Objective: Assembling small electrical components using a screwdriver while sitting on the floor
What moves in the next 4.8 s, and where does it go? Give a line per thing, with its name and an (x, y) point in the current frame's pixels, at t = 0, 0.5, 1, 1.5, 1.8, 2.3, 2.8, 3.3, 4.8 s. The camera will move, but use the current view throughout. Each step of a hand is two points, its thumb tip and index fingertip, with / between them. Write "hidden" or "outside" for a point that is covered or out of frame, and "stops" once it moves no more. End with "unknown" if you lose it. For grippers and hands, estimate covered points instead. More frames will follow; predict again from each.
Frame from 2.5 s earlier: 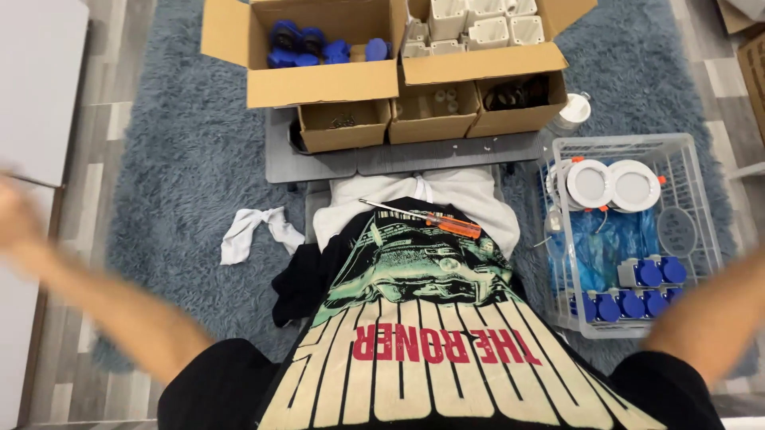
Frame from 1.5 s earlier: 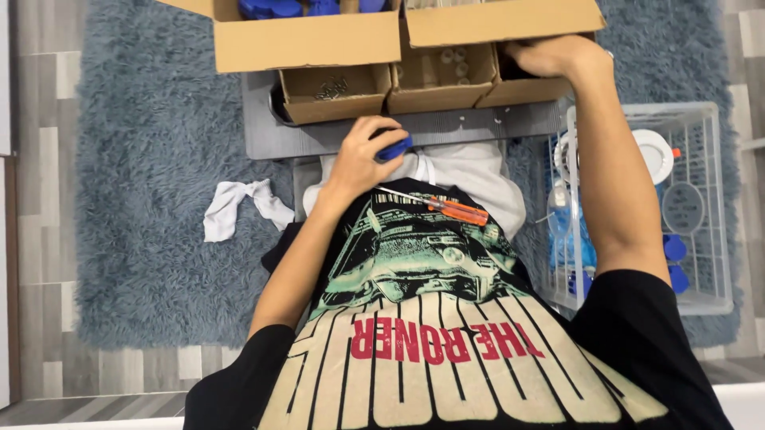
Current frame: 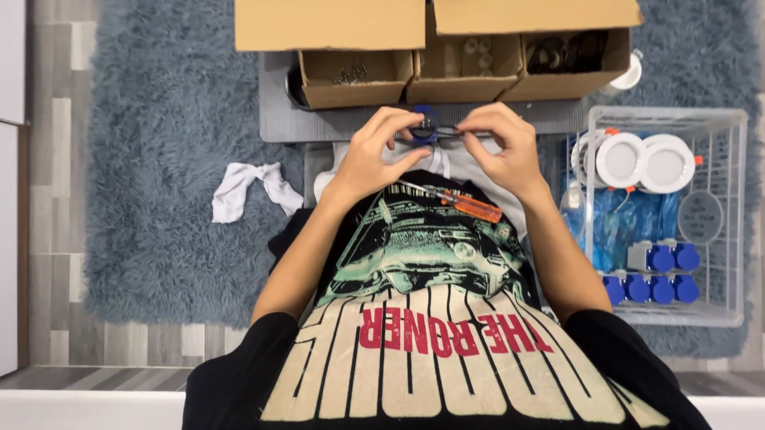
black rubber gasket: (446, 131) (429, 129) (426, 128) (425, 129) (424, 130) (425, 128) (424, 128) (424, 125) (420, 131)
left hand: (426, 150)/(423, 117) (410, 134)/(415, 138) (412, 134)/(415, 134) (414, 137)/(414, 139) (414, 137)/(413, 140) (413, 138)/(414, 140) (419, 150)/(409, 142) (421, 147)/(406, 112) (418, 150)/(414, 117)
right hand: (463, 132)/(461, 129) (441, 138)/(444, 133) (439, 131)/(439, 131) (439, 134)/(436, 133) (437, 135)/(436, 134) (439, 136)/(438, 136) (438, 139)/(437, 138) (439, 143)/(440, 140) (438, 123)/(436, 116)

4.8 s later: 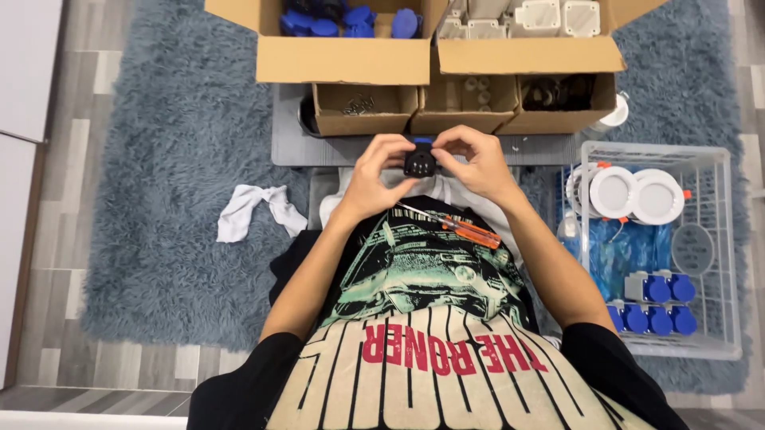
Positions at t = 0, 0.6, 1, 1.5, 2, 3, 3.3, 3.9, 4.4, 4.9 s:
blue socket with flip lid: (420, 159) (411, 164) (405, 152) (392, 147) (380, 139) (417, 178) (414, 176) (390, 180) stops
black rubber gasket: (420, 160) (412, 166) (407, 153) (394, 148) (385, 141) hidden hidden hidden hidden hidden
white plastic socket housing: hidden hidden hidden outside (490, 88) (426, 181) (423, 180) (398, 164) stops
left hand: (418, 178)/(414, 147) (397, 164)/(397, 136) (396, 174)/(393, 124) (393, 174)/(382, 119) (382, 171)/(368, 119) (420, 198)/(418, 163) (426, 202)/(418, 155) (410, 186)/(399, 142) (417, 197)/(407, 155) (415, 193)/(408, 155)
right hand: (437, 153)/(435, 146) (432, 154)/(428, 144) (467, 31)/(467, 20) outside (516, 98)/(513, 80) (421, 198)/(432, 153) (419, 192)/(429, 152) (451, 111)/(459, 97) (432, 101)/(444, 103) (429, 98)/(439, 100)

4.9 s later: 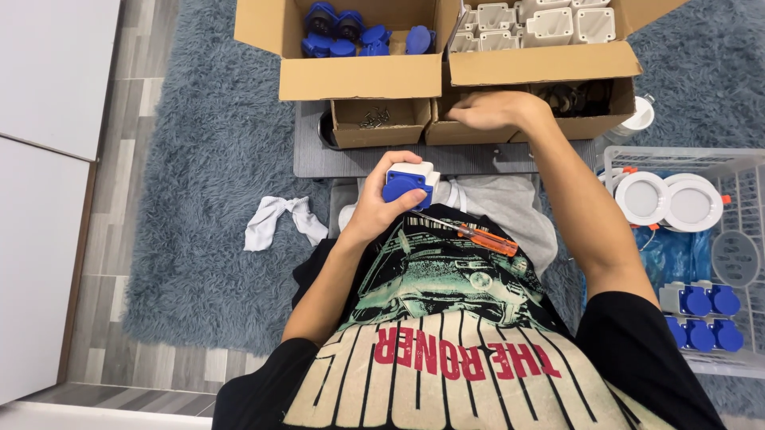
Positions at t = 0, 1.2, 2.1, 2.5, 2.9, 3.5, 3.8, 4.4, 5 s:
blue socket with flip lid: (406, 190) (394, 180) (391, 180) (398, 186) (415, 193) (443, 217) (456, 232) (453, 225) (423, 204)
white plastic socket housing: (415, 174) (405, 167) (403, 166) (404, 165) (414, 172) (448, 199) (460, 211) (455, 201) (421, 181)
left hand: (428, 199)/(421, 163) (412, 182)/(408, 155) (410, 178)/(406, 151) (421, 186)/(407, 153) (444, 199)/(417, 159) (465, 234)/(458, 188) (479, 246)/(468, 198) (476, 235)/(463, 189) (449, 212)/(425, 165)
right hand: (444, 109)/(456, 111) (435, 190)/(427, 185) (431, 180)/(428, 170) (434, 177)/(435, 169) (440, 174)/(439, 168) (499, 154)/(454, 164) (526, 153)/(466, 183) (516, 143)/(476, 167) (449, 183)/(444, 170)

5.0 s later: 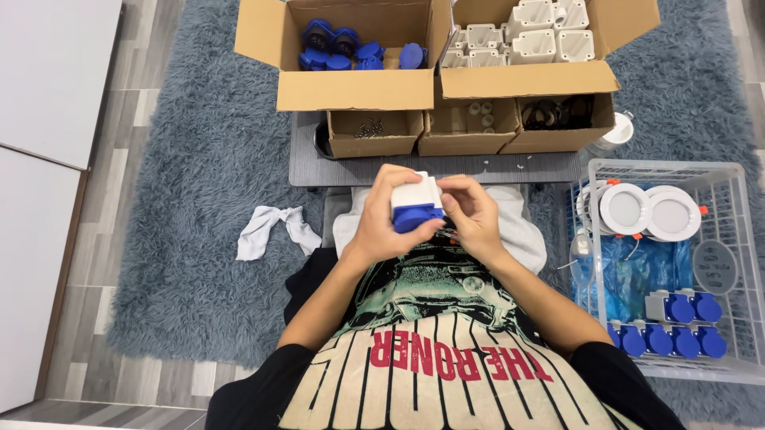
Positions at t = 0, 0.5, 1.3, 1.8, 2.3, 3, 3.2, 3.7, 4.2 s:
blue socket with flip lid: (417, 217) (435, 235) (407, 196) (421, 169) stops
white plastic socket housing: (415, 195) (434, 211) (415, 188) (414, 180) stops
orange-handled screwdriver: (454, 239) (454, 239) (454, 239) (454, 239) (449, 252) (457, 245) (467, 226) (466, 120) (419, 126)
left hand: (442, 224)/(419, 179) (452, 234)/(445, 200) (431, 222)/(415, 175) (435, 191)/(419, 154) (434, 189)/(412, 153) (432, 187)/(410, 154) (428, 186)/(410, 153) (423, 185)/(409, 153) (429, 187)/(409, 150)
right hand: (441, 197)/(437, 184) (449, 176)/(429, 206) (513, 349)/(499, 330) (492, 350)/(479, 350) (482, 252)/(472, 248) (482, 259)/(482, 249) (501, 234)/(497, 223) (523, 100)/(543, 85) (430, 128)/(437, 105)

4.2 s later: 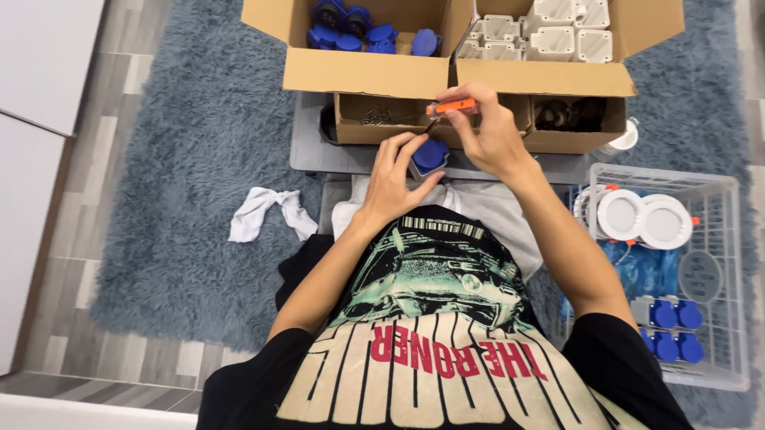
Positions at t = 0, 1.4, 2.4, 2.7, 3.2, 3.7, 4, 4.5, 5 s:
orange-handled screwdriver: (445, 110) (517, 85) (535, 92) (545, 89) (517, 101) (494, 106) (485, 104) stops
small metal screw: hidden (397, 106) (409, 122) (423, 136) (467, 154) (459, 160) (457, 159) (455, 158) hidden
left hand: (440, 174)/(424, 135) (394, 116)/(397, 103) (407, 129)/(409, 118) (425, 144)/(423, 133) (440, 186)/(447, 148) (439, 182)/(443, 151) stops
right hand: (449, 113)/(459, 90) (572, 70)/(589, 48) (588, 78)/(618, 41) (565, 82)/(643, 13) (529, 81)/(540, 65) (500, 103)/(515, 49) (482, 102)/(490, 42) (496, 111)/(485, 42) (460, 96)/(482, 39)

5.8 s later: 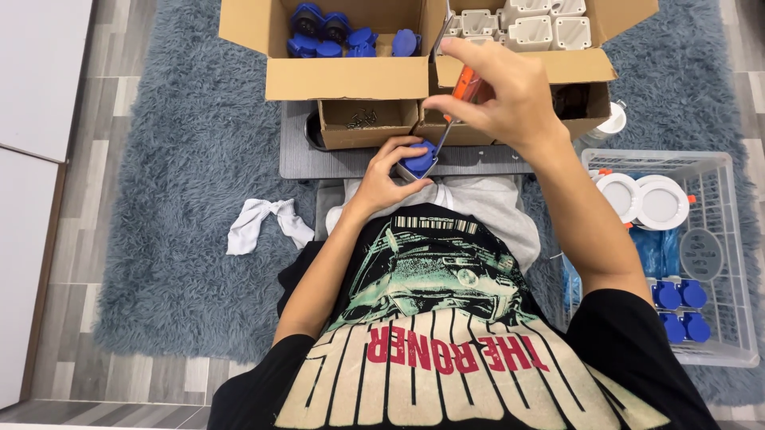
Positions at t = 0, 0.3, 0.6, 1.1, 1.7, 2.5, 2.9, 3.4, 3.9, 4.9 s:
orange-handled screwdriver: (455, 105) (457, 109) (459, 103) (459, 111) (455, 108) (453, 110) (455, 105) (454, 108) (460, 106) (443, 116)
right hand: (427, 102)/(446, 44) (477, 113)/(442, 54) (449, 106)/(448, 51) (476, 113)/(445, 56) (443, 101)/(440, 42) (455, 118)/(434, 59) (446, 113)/(441, 56) (458, 124)/(443, 63) (446, 114)/(469, 56) (431, 116)/(452, 97)

